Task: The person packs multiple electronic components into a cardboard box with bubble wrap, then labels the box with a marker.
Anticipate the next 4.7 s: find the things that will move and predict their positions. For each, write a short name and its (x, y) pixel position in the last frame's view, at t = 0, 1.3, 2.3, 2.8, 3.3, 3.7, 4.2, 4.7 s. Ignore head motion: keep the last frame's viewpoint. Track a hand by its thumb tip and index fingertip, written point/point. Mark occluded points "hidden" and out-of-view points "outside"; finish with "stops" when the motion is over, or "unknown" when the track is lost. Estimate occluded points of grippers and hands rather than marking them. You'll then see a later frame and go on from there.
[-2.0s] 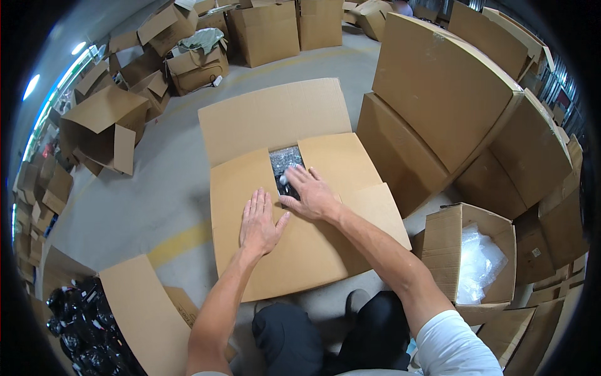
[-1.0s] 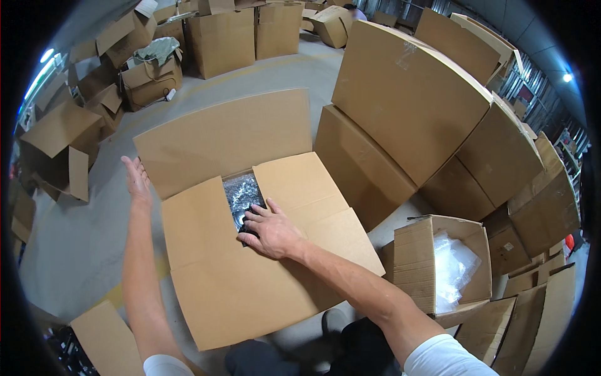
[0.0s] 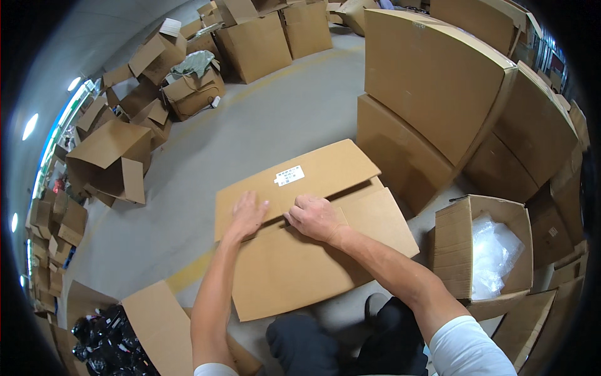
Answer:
cardboard box with white label: (305, 226) (309, 226) (325, 240) (341, 228) (316, 233) (304, 232) (304, 232) (308, 230)
black marker pen: hidden hidden hidden hidden (439, 275) (285, 223) (284, 228) (409, 214)
black marker cap: hidden hidden hidden hidden (436, 257) (271, 210) (272, 218) (234, 224)
left hand: (269, 203)/(257, 195) (292, 172)/(280, 172) (278, 218)/(261, 202) (300, 227)/(280, 211) (289, 213)/(288, 207) (270, 207)/(285, 210) (254, 201)/(269, 205) (237, 221)/(230, 225)
right hand: (291, 213)/(301, 213) (295, 180)/(308, 174) (406, 349)/(406, 347) (450, 350)/(448, 351) (434, 291)/(432, 292) (291, 233)/(296, 244) (288, 239)/(297, 239) (402, 223)/(403, 221)

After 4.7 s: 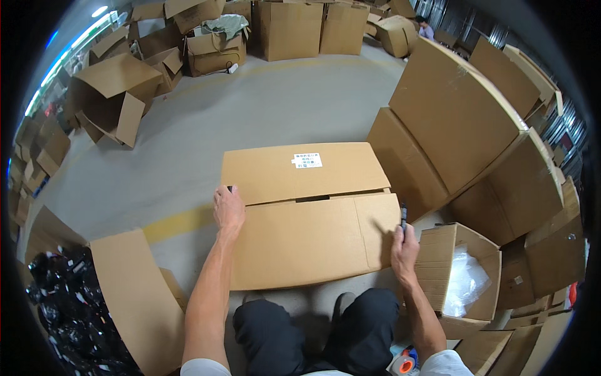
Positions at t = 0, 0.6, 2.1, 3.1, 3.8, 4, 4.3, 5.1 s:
black marker pen: (404, 221) (407, 184) (255, 165) (259, 166) (265, 164) (261, 166) (264, 165) (258, 190)
black marker cap: (229, 189) (230, 207) stops
left hand: (235, 187)/(225, 190) (235, 205)/(226, 213) stops
right hand: (396, 227)/(396, 227) (403, 202)/(403, 185) (246, 166)/(248, 166) (247, 168)/(249, 171) (251, 167)/(254, 170) (251, 170)/(253, 173) (252, 169)/(253, 172) (249, 188)/(248, 180)

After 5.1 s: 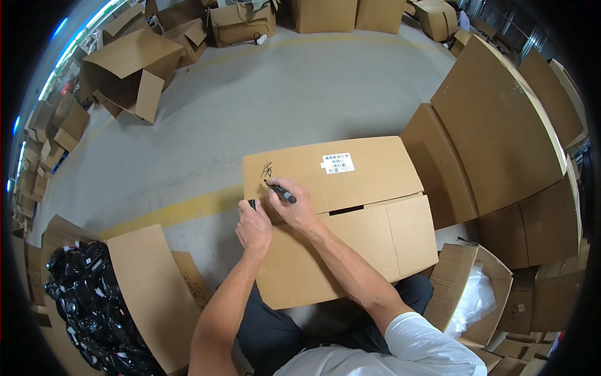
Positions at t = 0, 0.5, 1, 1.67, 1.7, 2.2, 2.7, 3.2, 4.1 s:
black marker pen: (282, 193) (299, 185) (302, 182) (291, 201) (291, 201) (298, 194) (301, 191) (354, 162) (314, 185)
black marker cap: (252, 204) (254, 202) (254, 201) (253, 203) (252, 204) (250, 202) (247, 202) (247, 202) (269, 197)
left hand: (258, 201)/(248, 207) (259, 202)/(250, 207) (260, 201)/(251, 206) (258, 204)/(251, 209) (258, 204)/(251, 209) (256, 201)/(248, 207) (254, 201)/(246, 207) (252, 201)/(245, 207) (273, 200)/(264, 198)
right hand: (271, 190)/(271, 181) (286, 183)/(288, 185) (287, 183)/(289, 186) (278, 201)/(281, 203) (278, 202)/(281, 203) (284, 193)/(287, 195) (287, 190)/(291, 194) (344, 158)/(343, 161) (303, 180)/(304, 185)

